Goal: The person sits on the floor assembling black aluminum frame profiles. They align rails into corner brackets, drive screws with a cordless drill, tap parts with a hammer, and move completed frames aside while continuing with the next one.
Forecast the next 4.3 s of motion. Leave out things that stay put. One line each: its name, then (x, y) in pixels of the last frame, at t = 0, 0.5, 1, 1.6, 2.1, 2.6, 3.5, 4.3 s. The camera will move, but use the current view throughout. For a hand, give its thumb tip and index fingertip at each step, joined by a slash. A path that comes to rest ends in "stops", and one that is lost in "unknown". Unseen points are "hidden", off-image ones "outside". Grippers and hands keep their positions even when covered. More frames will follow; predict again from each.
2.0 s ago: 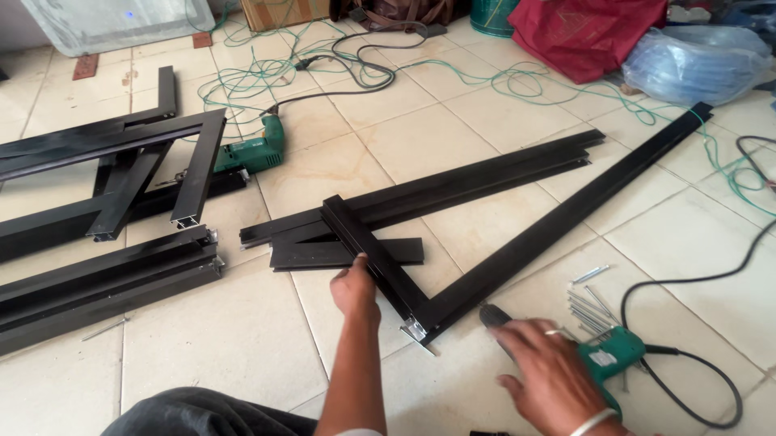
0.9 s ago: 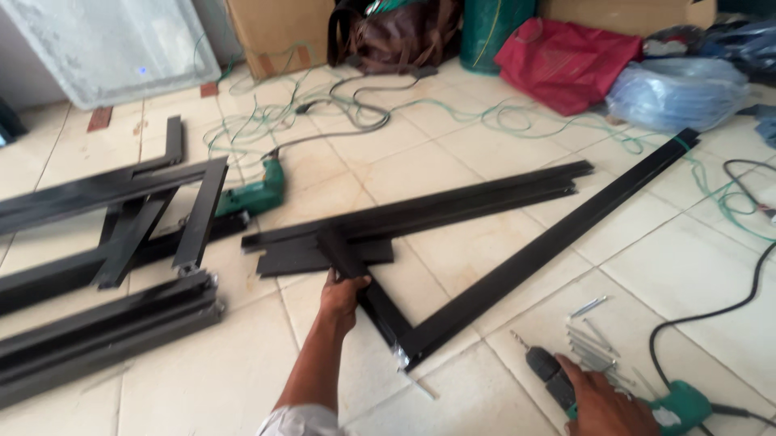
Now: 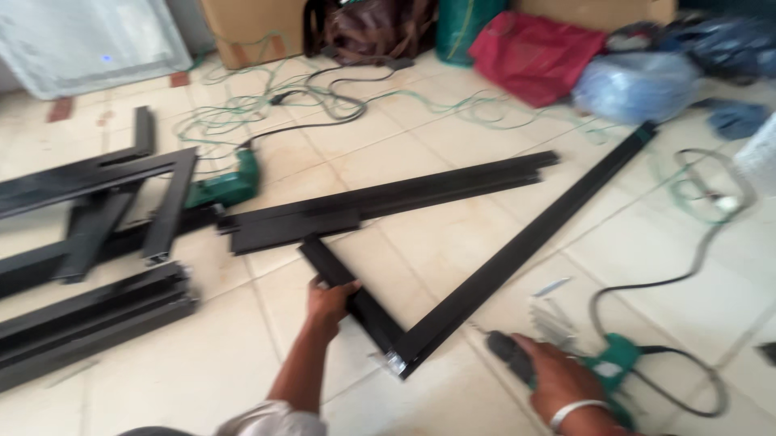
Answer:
L-shaped black aluminum frame: (479, 281) (479, 291) (453, 290) (458, 290) (462, 291) (457, 288) (454, 282) (453, 281)
green drill with black chuck: (572, 378) (578, 374) (552, 371) stops
steel hammer: hidden outside outside outside hidden hidden (388, 337) (392, 342)
left hand: (359, 280)/(326, 271) (363, 293)/(317, 269) (374, 277)/(367, 293) (373, 277)/(365, 291) (380, 281)/(367, 291) (392, 290)/(376, 306) (384, 276)/(366, 300) (383, 275)/(367, 296)
right hand: (547, 380)/(515, 333) (557, 378)/(533, 327) (676, 382)/(692, 339) (748, 427)/(772, 399) unknown

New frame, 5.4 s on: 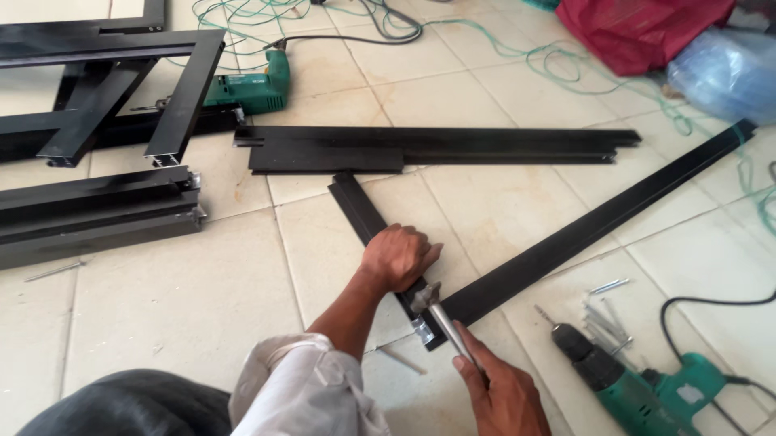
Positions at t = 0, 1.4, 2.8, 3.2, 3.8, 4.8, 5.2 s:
L-shaped black aluminum frame: (521, 270) (523, 267) (591, 266) (582, 277) (598, 261) (573, 301) (568, 298)
steel hammer: (447, 328) (449, 405) stops
left hand: (438, 247)/(415, 263) (411, 256)/(354, 238) unknown
right hand: (458, 354)/(460, 316) (486, 412)/(489, 376) (522, 354)/(542, 326) (523, 370)/(538, 328) (505, 355)/(528, 310) (485, 356)/(464, 361) (473, 356)/(452, 358)

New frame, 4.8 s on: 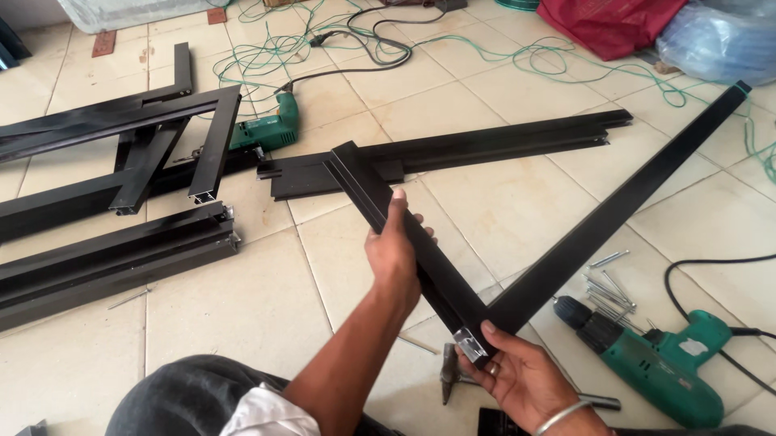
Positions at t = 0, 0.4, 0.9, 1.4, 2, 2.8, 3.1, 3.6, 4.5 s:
L-shaped black aluminum frame: (558, 264) (553, 262) (553, 261) (544, 247) (522, 223) (506, 205) (502, 207) (509, 208) (511, 210)
green drill with black chuck: (643, 360) (643, 360) (643, 360) (643, 360) (640, 356) (506, 371) (488, 364) (494, 366) (500, 363)
left hand: (401, 193)/(406, 210) (393, 194)/(404, 213) (393, 201)/(402, 217) (416, 221)/(430, 237) (386, 206)/(416, 212) (380, 191)/(400, 191) (391, 195)/(402, 198) (394, 199)/(405, 205) (395, 205)/(404, 209)
right hand: (489, 325)/(473, 333) (478, 325)/(462, 331) (484, 314)/(459, 323) (487, 329)/(482, 337) (684, 369)/(630, 319) (554, 387)/(536, 342) (527, 386)/(507, 349) (529, 371)/(504, 332) (514, 382)/(505, 313)

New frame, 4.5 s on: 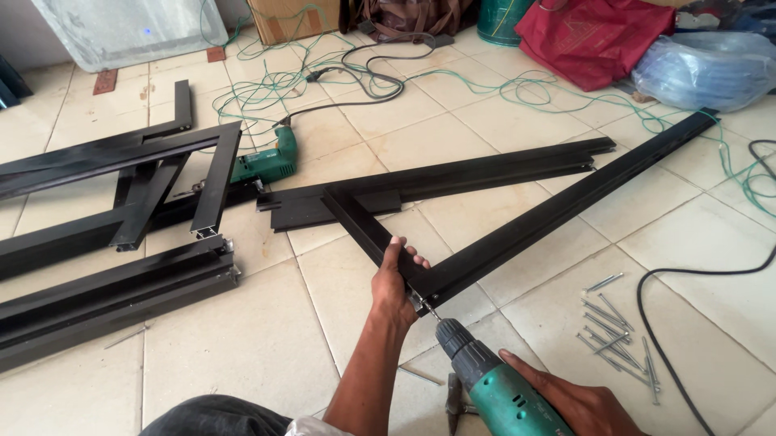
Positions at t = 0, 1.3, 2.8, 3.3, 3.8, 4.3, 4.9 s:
L-shaped black aluminum frame: (509, 239) (511, 240) (512, 249) (520, 260) (522, 260) (528, 269) (529, 270)
green drill with black chuck: (509, 397) (512, 397) (583, 347) (592, 342) stops
left hand: (395, 237)/(405, 241) (402, 243)/(408, 246) (408, 244)/(415, 244) (411, 243)/(419, 248) (409, 242)/(419, 258) (414, 246)/(423, 261) (413, 242)/(424, 255)
right hand: (523, 415)/(510, 344) (528, 407)/(514, 345) (572, 335)/(550, 290) (442, 307)/(439, 313) (441, 306)/(442, 314) (444, 313)/(447, 321) (452, 312)/(442, 319)

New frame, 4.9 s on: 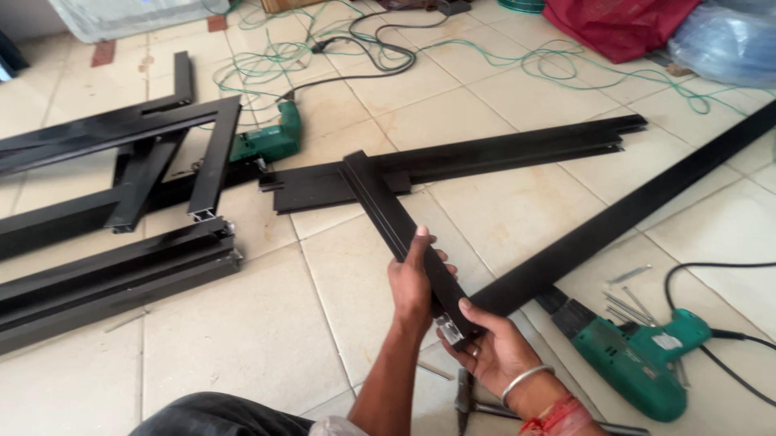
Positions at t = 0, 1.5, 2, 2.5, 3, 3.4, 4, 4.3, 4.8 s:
L-shaped black aluminum frame: (552, 262) (544, 256) (544, 255) (527, 239) (546, 247) (532, 247) stops
steel hammer: (491, 408) hidden hidden (459, 362) (496, 320) (462, 294) (443, 288) (441, 287) (448, 285)
left hand: (422, 229)/(435, 242) (408, 251)/(381, 267) (409, 251)/(387, 269) (407, 224)/(381, 241) (426, 222)/(411, 232) (443, 246)/(429, 255) (436, 245)/(423, 260) stops

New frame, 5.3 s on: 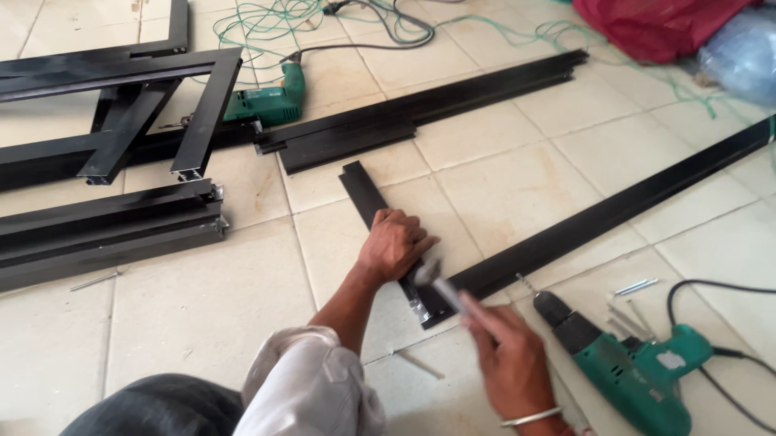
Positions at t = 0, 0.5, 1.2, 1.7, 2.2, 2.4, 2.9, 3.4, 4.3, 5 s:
green drill with black chuck: (618, 367) (618, 367) (618, 367) (618, 367) (618, 367) (618, 367) (618, 367) (618, 367) (618, 367) (605, 350)
steel hammer: (452, 298) (515, 400) (477, 400) stops
left hand: (434, 239)/(419, 250) (434, 245)/(418, 249) (421, 258)/(374, 236) (427, 250)/(373, 221) (421, 246)/(404, 242) (426, 240)/(405, 240) (413, 225)/(420, 247) (418, 226)/(423, 246) (421, 231)/(434, 233) (421, 228)/(431, 231)
right hand: (469, 320)/(464, 288) (531, 408)/(510, 384) (471, 324)/(458, 324) (452, 300)/(441, 313) (428, 293)/(427, 296) (427, 290)/(426, 292) (437, 290)/(432, 293) (435, 288)/(429, 290) (566, 354)/(544, 308) (622, 372)/(601, 328)

